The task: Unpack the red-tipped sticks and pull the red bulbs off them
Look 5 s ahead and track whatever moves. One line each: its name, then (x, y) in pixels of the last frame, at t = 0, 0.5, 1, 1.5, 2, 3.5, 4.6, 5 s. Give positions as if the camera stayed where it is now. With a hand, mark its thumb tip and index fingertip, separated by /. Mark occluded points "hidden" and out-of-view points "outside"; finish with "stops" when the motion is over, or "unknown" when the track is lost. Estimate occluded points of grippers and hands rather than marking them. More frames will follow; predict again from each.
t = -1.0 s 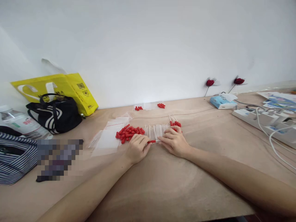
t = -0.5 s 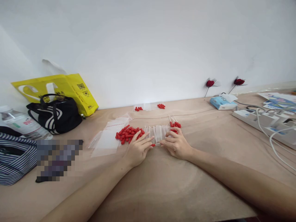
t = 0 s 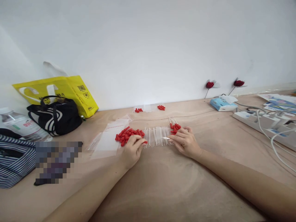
red rubber bulb: (145, 142) (125, 128) hidden hidden hidden hidden hidden hidden
clear glass tube: (166, 138) (174, 127) (164, 134) hidden hidden hidden hidden hidden
red rubber bulb: hidden hidden hidden hidden (178, 126) (168, 138) hidden hidden
clear glass tube: hidden hidden hidden hidden (173, 121) (149, 139) (152, 132) hidden
left hand: (143, 142)/(146, 141) (127, 127)/(125, 128) (149, 141)/(149, 141) (149, 142)/(150, 140) (148, 142)/(149, 141) (147, 140)/(148, 141) (152, 129)/(153, 128) (152, 146)/(153, 147)
right hand: (171, 140)/(169, 139) (180, 131)/(176, 130) (164, 133)/(164, 134) (163, 132)/(166, 130) (177, 123)/(179, 126) (171, 139)/(169, 137) (177, 125)/(182, 129) (177, 124)/(182, 130)

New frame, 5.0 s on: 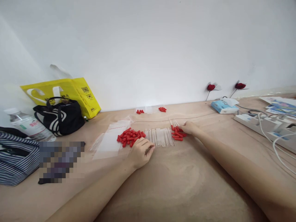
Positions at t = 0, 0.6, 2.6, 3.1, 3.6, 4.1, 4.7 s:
red rubber bulb: (180, 128) (164, 147) hidden hidden hidden hidden hidden
clear glass tube: (176, 123) (159, 148) (150, 127) (152, 135) hidden hidden hidden
glass dropper with red bulb: hidden hidden hidden hidden hidden (176, 120) (161, 149)
left hand: (153, 147)/(154, 149) (159, 150)/(161, 146) (150, 128)/(150, 131) (151, 132)/(149, 130) (151, 130)/(151, 128) (151, 146)/(153, 146) (157, 150)/(160, 148)
right hand: (178, 126)/(183, 132) (166, 148)/(170, 150) (184, 129)/(187, 132) (183, 128)/(185, 132) (176, 125)/(180, 129) (178, 121)/(179, 124) (163, 150)/(163, 148)

